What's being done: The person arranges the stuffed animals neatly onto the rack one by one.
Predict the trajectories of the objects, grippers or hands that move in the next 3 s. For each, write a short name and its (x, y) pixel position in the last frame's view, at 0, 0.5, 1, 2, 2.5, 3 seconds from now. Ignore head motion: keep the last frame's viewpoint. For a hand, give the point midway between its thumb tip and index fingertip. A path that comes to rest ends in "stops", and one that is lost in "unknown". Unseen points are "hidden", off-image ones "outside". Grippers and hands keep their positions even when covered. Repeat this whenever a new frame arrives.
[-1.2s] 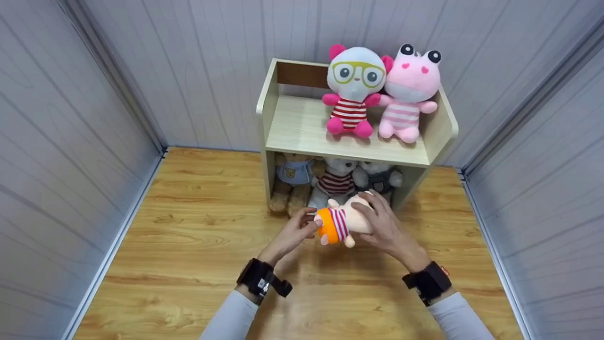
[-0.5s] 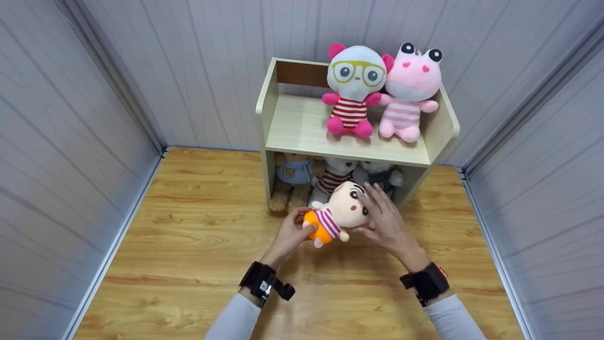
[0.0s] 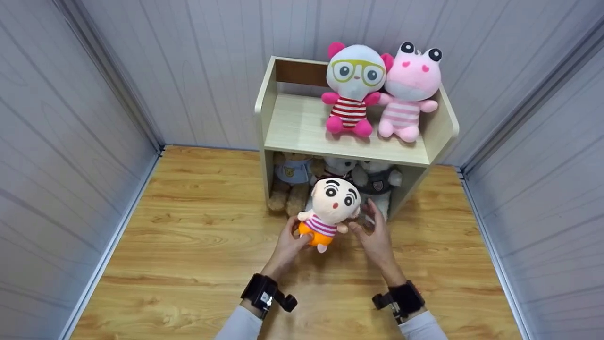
boy plush doll with orange shorts: (328, 212) (324, 208) (328, 207) (314, 147) (307, 108) (306, 80)
left hand: (307, 224) (306, 223) (309, 224) (281, 213) stops
right hand: (355, 210) (333, 219) (330, 216) (321, 161) (313, 124) (313, 101)

